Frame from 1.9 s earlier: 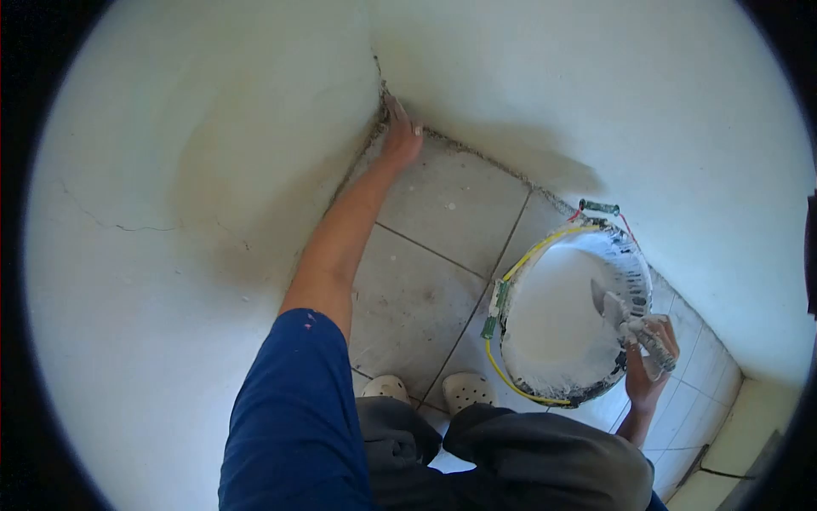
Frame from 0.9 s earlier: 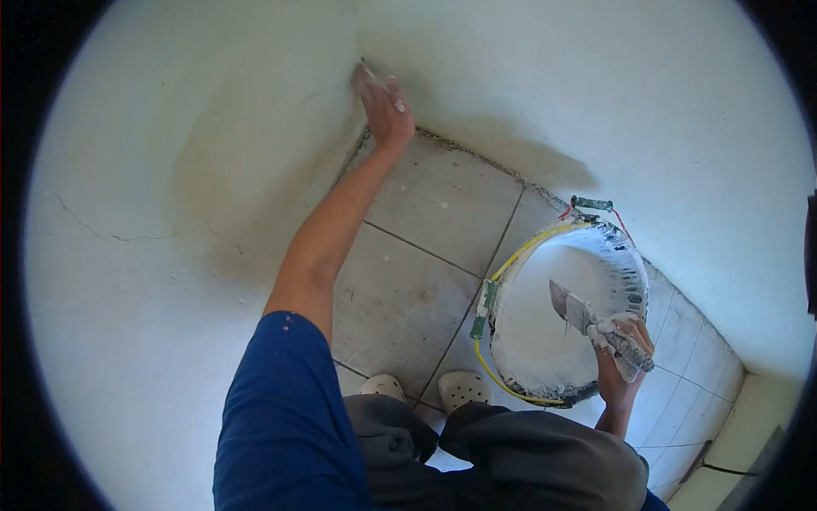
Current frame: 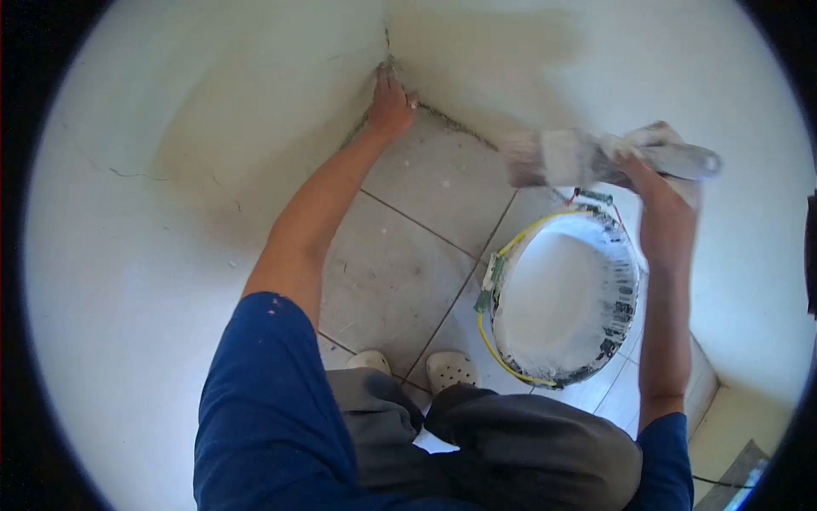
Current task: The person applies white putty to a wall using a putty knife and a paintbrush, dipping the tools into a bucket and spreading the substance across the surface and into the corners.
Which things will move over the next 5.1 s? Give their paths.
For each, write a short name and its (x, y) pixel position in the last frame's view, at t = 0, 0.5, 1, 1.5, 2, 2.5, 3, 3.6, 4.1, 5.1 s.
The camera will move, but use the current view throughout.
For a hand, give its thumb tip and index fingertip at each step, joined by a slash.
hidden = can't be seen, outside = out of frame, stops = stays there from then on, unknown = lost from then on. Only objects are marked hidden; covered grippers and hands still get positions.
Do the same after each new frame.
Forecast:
paint-covered flat paintbrush: (603, 158) (561, 169) (628, 305) (616, 308) (624, 306) (632, 316) (549, 262) (521, 273) (537, 269) (537, 269)
left hand: (419, 95)/(392, 70) (405, 111)/(397, 84) (471, 168)/(458, 165) (523, 243)/(519, 261) (512, 246)/(513, 259) (507, 245)/(509, 262) (487, 248)/(488, 256) (456, 245)/(458, 246) (309, 217)/(318, 219) (221, 195)/(233, 196)
right hand: (621, 153)/(628, 146) (587, 163)/(582, 152) (649, 303)/(652, 298) (636, 318)/(633, 317) (646, 319)/(644, 314) (648, 319)/(655, 314) (551, 252)/(551, 242) (521, 263)/(525, 264) (437, 264)/(441, 237) (267, 118)/(273, 103)

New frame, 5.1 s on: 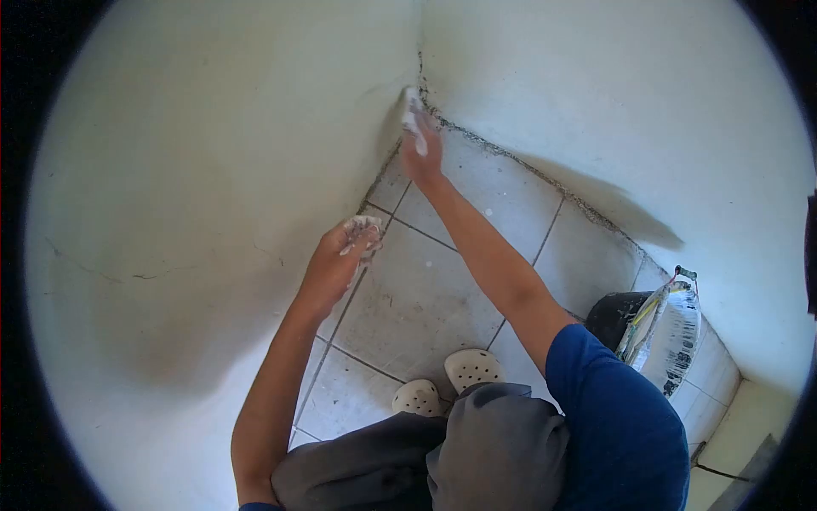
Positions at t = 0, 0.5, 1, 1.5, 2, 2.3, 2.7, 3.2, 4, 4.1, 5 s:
black bucket of white putty with yellow handle: (651, 332) (651, 332) (651, 332) (651, 332) (651, 332) (651, 332) (651, 332) (651, 332) (651, 332) (640, 345) (644, 367)
left hand: (373, 227)/(380, 226) (379, 222)/(385, 218) (404, 221)/(406, 219) (411, 224)/(413, 223) (411, 223)/(414, 222) (412, 228)/(416, 226) (415, 226)/(418, 225) (424, 246)/(424, 242) (614, 353)/(603, 336) (631, 350)/(615, 336) (667, 314)/(635, 309)
right hand: (409, 123)/(413, 104) (414, 113)/(419, 100) (414, 133)/(424, 110) (423, 138)/(424, 105) (419, 109)/(420, 100) (414, 91)/(419, 68) (412, 64)/(420, 36) (389, 94)/(404, 71) (696, 380)/(685, 375) (690, 377)/(676, 367) (666, 415)/(660, 396)

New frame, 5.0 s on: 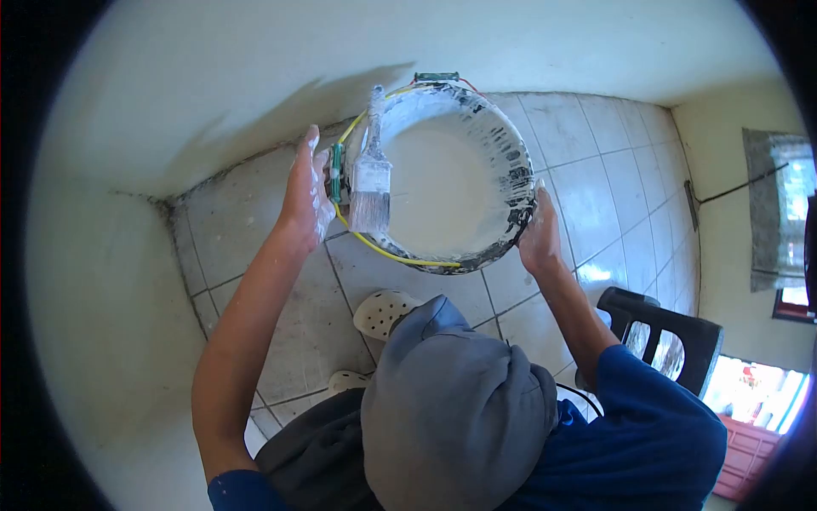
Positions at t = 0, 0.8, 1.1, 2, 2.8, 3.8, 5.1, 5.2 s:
paint-covered flat paintbrush: (373, 161) (371, 155) (405, 135) (441, 152) (231, 113) hidden hidden hidden
left hand: (309, 129)/(343, 153) (269, 252)/(290, 245) (276, 270)/(281, 254) (359, 255)/(345, 214) (165, 327)/(153, 320) (210, 366)/(199, 361) (134, 328)/(125, 326) (143, 330)/(133, 328)
right hand: (542, 188)/(513, 180) (368, 125)/(375, 139) (409, 117)/(414, 120) (450, 127)/(442, 134) (259, 139)/(254, 97) unknown

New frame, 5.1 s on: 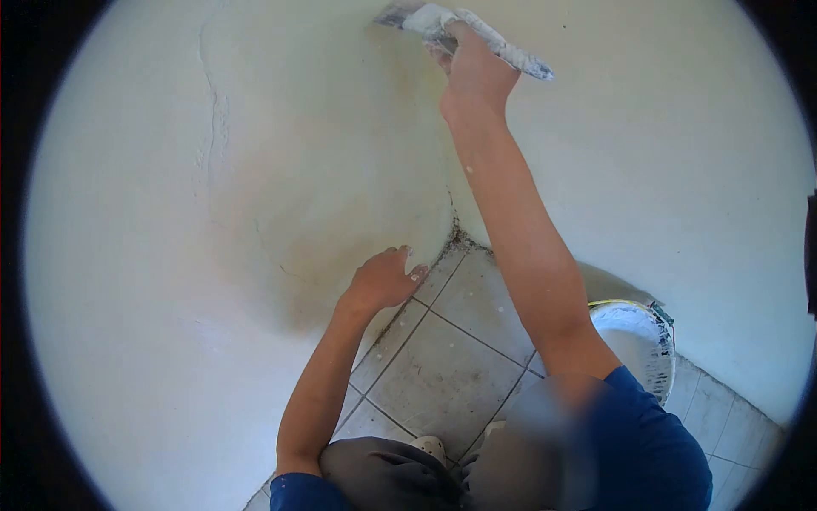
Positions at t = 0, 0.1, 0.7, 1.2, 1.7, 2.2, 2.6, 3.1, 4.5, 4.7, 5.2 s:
paint-covered flat paintbrush: (462, 29) (443, 80) (453, 8) (451, 151) (454, 192) outside (438, 201) (415, 193) (631, 339) (615, 286) (380, 195)
left hand: (424, 271)/(405, 256) (428, 279)/(408, 263) (446, 317)/(426, 301) (446, 319)/(429, 304) (449, 310)/(430, 292) (446, 313)/(429, 291) (452, 313)/(435, 291) (447, 321)/(430, 304) (533, 342)/(541, 320) (495, 302)/(493, 284) (392, 336)/(379, 319)
right hand: (447, 45)/(457, 43) (445, 83)/(455, 81) (444, 18)/(451, 20) (449, 145)/(459, 138) (454, 171)/(456, 168) outside (436, 189)/(442, 181) (419, 172)/(433, 164) (639, 337)/(632, 328) (628, 286)/(618, 275) (380, 191)/(396, 186)

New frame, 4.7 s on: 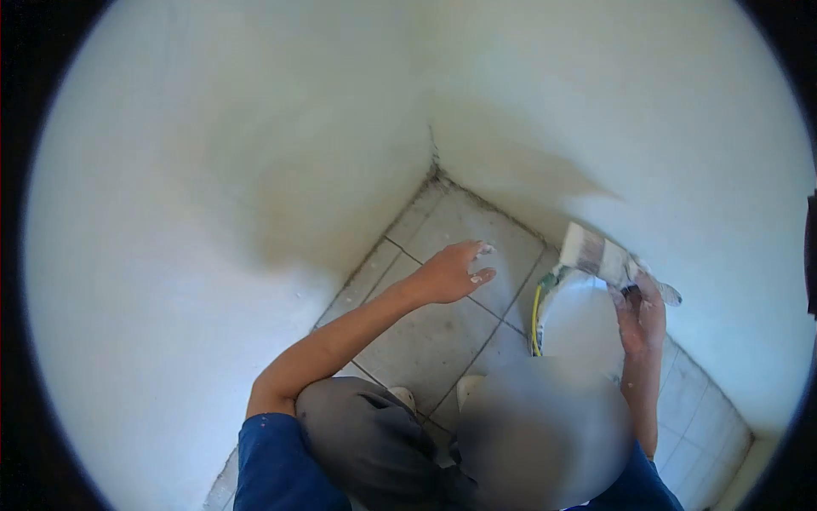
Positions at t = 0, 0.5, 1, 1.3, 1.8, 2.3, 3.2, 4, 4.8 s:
paint-covered flat paintbrush: (618, 264) (360, 153) outside (381, 197) hidden (334, 150) (222, 138) (330, 269) (423, 284)
left hand: (489, 273)/(485, 251) (376, 308)/(359, 288) (389, 307)/(374, 285) (382, 305)/(370, 289) (379, 309)/(368, 297) (372, 317)/(362, 303) (356, 340)/(348, 335) (352, 356)/(341, 352) (396, 355)/(394, 342)
right hand: (632, 267)/(621, 253) (361, 150)/(379, 142) outside (383, 171)/(391, 164) unknown

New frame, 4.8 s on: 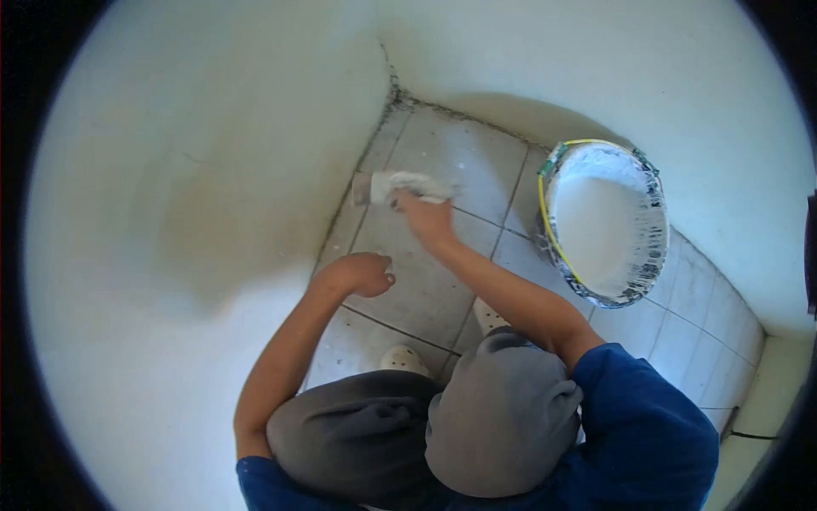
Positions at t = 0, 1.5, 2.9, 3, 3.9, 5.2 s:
paint-covered flat paintbrush: (403, 189) (609, 171) (379, 164) (370, 134) (397, 47) (412, 13)
left hand: (391, 279)/(386, 266) (421, 236)/(412, 221) (383, 258)/(377, 260) (385, 258)/(378, 261) (390, 247)/(383, 252) (404, 239)/(399, 239)
right hand: (396, 192)/(396, 189) (630, 174)/(621, 164) (368, 162)/(373, 161) (363, 129)/(368, 126) (391, 53)/(397, 47) (404, 17)/(419, 14)

